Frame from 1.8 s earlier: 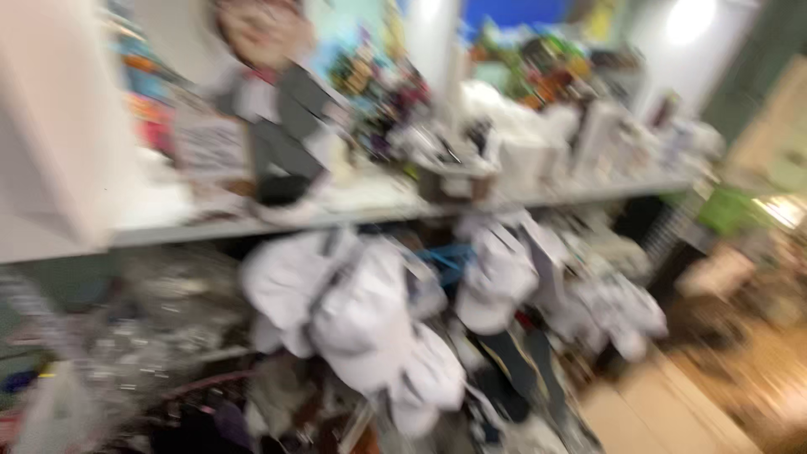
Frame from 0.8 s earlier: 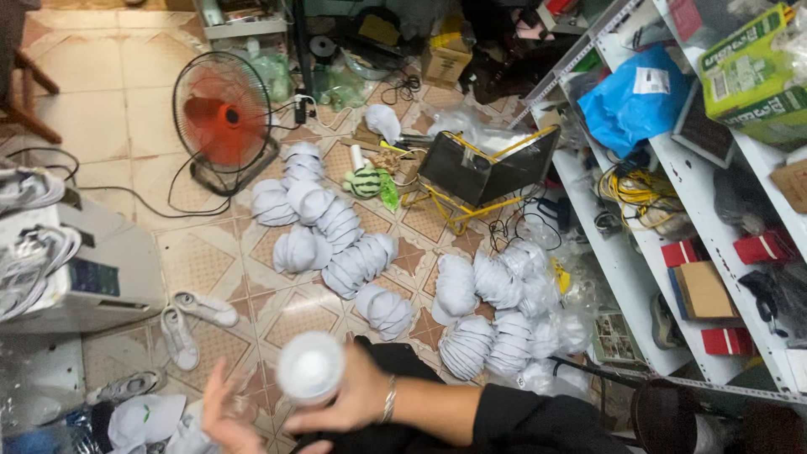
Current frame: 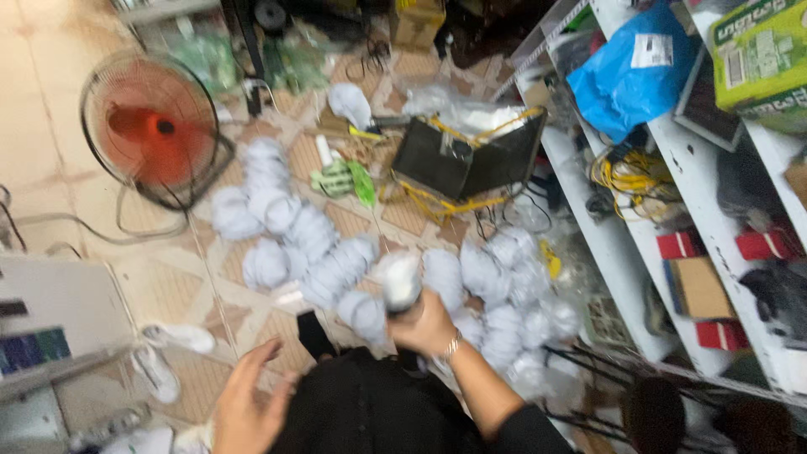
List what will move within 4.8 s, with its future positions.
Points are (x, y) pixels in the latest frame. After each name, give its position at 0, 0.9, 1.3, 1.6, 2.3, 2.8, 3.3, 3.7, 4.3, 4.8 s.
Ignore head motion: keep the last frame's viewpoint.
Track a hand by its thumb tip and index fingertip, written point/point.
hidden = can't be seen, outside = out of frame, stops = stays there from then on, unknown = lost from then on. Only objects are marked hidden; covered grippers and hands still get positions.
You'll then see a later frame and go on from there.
silver spray can: (402, 298) (478, 149) (539, 99) (511, 88) outside (323, 58) (297, 112) (305, 123) stops
clear plastic can lid: (400, 274) (340, 190) (329, 280) (337, 254) (353, 209) (361, 185) (346, 182) (335, 179) (321, 176) (321, 176)
silver spray can: hidden (398, 129) (398, 129) (398, 129) (398, 129) (398, 129) (398, 129) (392, 143) (388, 86) (353, 70)
left hand: (296, 382)/(272, 344) (356, 134)/(363, 137) (340, 210)/(332, 225) (360, 213)/(349, 226) (317, 152)/(321, 168) (330, 140)/(323, 148) (293, 145)/(282, 140) (297, 114)/(293, 110) (337, 79)/(329, 73) (324, 74)/(311, 69)
right hand: (384, 335)/(384, 312) (479, 148)/(482, 123) (522, 103)/(530, 96) (498, 80)/(504, 70) outside (321, 65)/(310, 51) (291, 119)/(281, 102) (373, 139)/(368, 131) (378, 82)/(364, 77) (346, 77)/(340, 60)

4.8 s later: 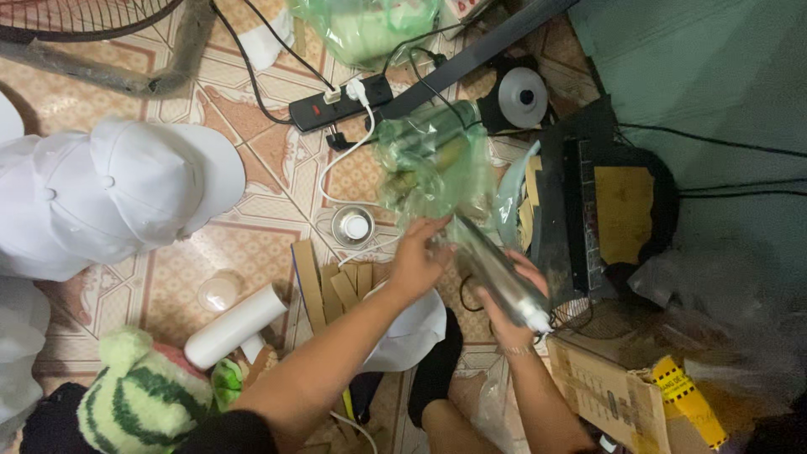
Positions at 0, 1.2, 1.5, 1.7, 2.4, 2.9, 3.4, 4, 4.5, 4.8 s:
silver spray can: (496, 270) (406, 161) stops
white baseball cap with green sprout logo: (406, 330) (391, 319) (394, 346) (482, 435) outside outside outside outside outside outside
watermelon-striped plush toy: (143, 399) (143, 399) (143, 399) (143, 399) (143, 399) (129, 396) (172, 381) outside outside outside
left hand: (460, 240)/(459, 202) outside outside outside outside outside unknown
right hand: (475, 292)/(512, 268) (371, 370)/(377, 331) (385, 395)/(394, 366) outside outside outside/(130, 396) outside/(169, 435) outside outside unknown

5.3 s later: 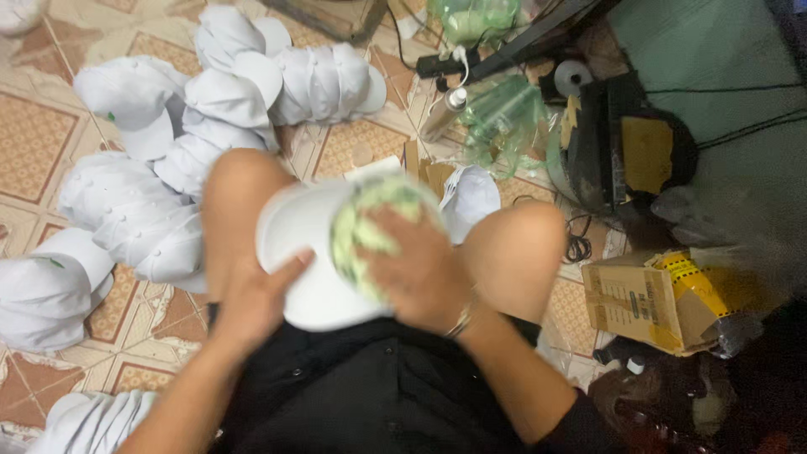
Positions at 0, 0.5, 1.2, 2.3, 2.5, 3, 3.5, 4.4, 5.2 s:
white baseball cap with green sprout logo: (330, 252) (247, 117) (284, 103) (332, 357) (326, 351) (308, 360) (313, 356) (345, 328) (369, 298)
watermelon-striped plush toy: (378, 233) (282, 122) (319, 101) hidden hidden hidden hidden hidden hidden
bunch of green and brown cloths: hidden (354, 244) (388, 226) (399, 280) (411, 294) (398, 300) (392, 282) (428, 283) (475, 253)
left hand: (306, 254)/(309, 245) (236, 126)/(234, 124) (266, 118)/(267, 115) (320, 333)/(321, 310) (310, 331)/(323, 279) (299, 340)/(320, 300) (286, 338)/(298, 295) (322, 349)/(335, 297) (389, 394)/(368, 293)
right hand: (383, 264)/(373, 244) (352, 230)/(372, 212) (416, 195)/(401, 180) (379, 344)/(383, 316) (424, 341)/(420, 312) (359, 366)/(377, 299) (351, 353)/(350, 316) (340, 348)/(341, 331) (381, 318)/(384, 273)

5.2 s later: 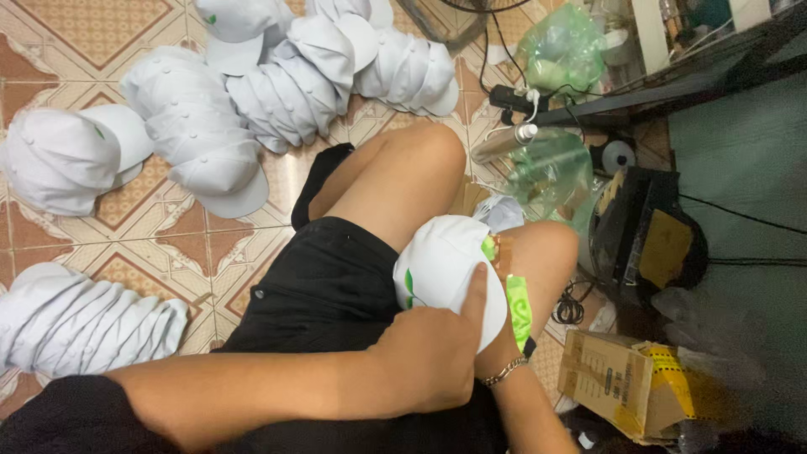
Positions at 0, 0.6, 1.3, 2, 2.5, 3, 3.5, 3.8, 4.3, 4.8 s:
white baseball cap with green sprout logo: (449, 275) (448, 264) (436, 298) (447, 289) (440, 278) (467, 319) (461, 324) (435, 295) (458, 274) (490, 291)
watermelon-striped plush toy: hidden hidden (495, 318) hidden hidden hidden hidden (462, 356) (501, 291) hidden
bunch of green and brown cloths: (508, 280) (511, 298) (459, 330) (470, 339) (466, 350) (461, 361) (455, 375) (448, 313) hidden hidden
left hand: (462, 363)/(470, 268) (446, 341)/(466, 256) (410, 379)/(414, 270) (459, 390)/(444, 270) (444, 377)/(452, 276) (444, 355)/(492, 341) (410, 357)/(417, 337) (405, 319)/(393, 296) (444, 314)/(458, 286) (462, 407)/(496, 382)
right hand: (440, 299)/(454, 261) (440, 287)/(466, 255) (435, 365)/(440, 329) (460, 373)/(471, 349) (437, 304)/(446, 280) (431, 349)/(439, 331) (480, 365)/(519, 353) (471, 300)/(496, 283) (430, 304)/(436, 289) (536, 330)/(504, 292)

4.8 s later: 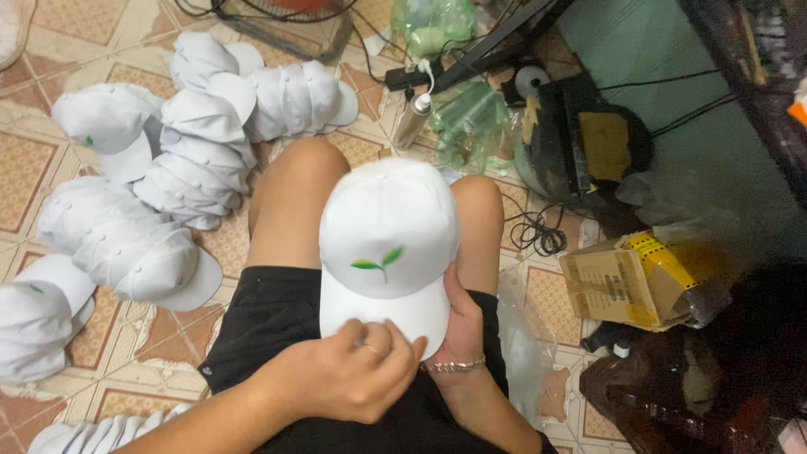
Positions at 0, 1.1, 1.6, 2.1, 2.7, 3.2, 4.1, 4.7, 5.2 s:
white baseball cap with green sprout logo: (387, 255) (342, 130) (339, 47) (313, 47) (284, 7) outside (334, 28) stops
white handheld garment steamer: hidden hidden (356, 200) (358, 184) (480, 153) (523, 76) (497, 82) (460, 110) (468, 104)
left hand: (392, 368)/(408, 332) (354, 162)/(351, 140) (322, 69)/(327, 61) (260, 54)/(285, 49) (186, 28)/outside outside (251, 47)/(286, 8) (262, 49)/(291, 10) (263, 55)/(291, 13)
right hand: (453, 269)/(415, 249) (394, 143)/(369, 147) (363, 146)/(362, 157) (336, 181)/(346, 174) (451, 164)/(444, 187) (489, 89)/(477, 98) (457, 107)/(455, 129) (436, 129)/(438, 134) (431, 126)/(435, 127)

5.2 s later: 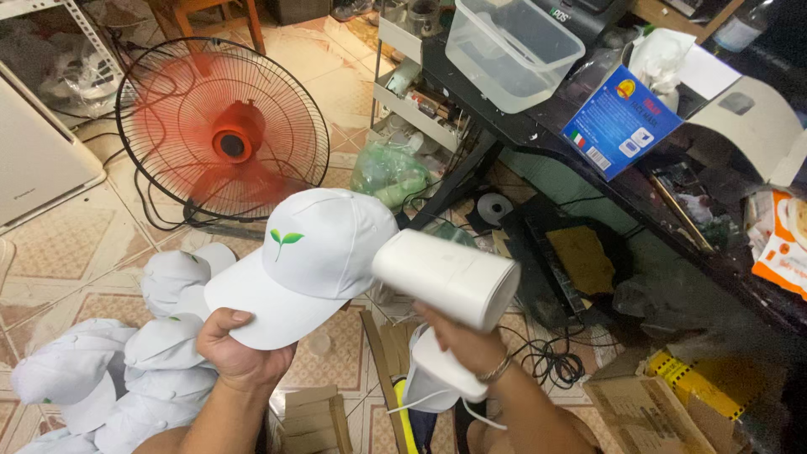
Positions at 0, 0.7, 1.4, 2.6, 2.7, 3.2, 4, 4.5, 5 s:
white baseball cap with green sprout logo: (309, 262) (308, 272) (305, 276) (353, 293) (353, 296) (318, 284) (306, 277) (306, 282) (302, 292)
white handheld garment steamer: (445, 285) (420, 296) (414, 305) (484, 275) (480, 275) (471, 285) (440, 299) (442, 298) (452, 295)
left hand: (240, 314)/(265, 258) (306, 318)/(311, 304) (307, 332)/(308, 323) (264, 327)/(317, 287) (282, 333)/(321, 292) (295, 336)/(314, 289) (345, 359)/(343, 315) (307, 368)/(320, 335) (248, 376)/(282, 324)
right hand: (415, 313)/(419, 307) (402, 325)/(405, 306) (392, 322)/(402, 322) (443, 285)/(444, 279) (441, 284)/(443, 273) (433, 297)/(431, 309) (408, 323)/(407, 337) (419, 322)/(421, 340) (432, 324)/(441, 351)

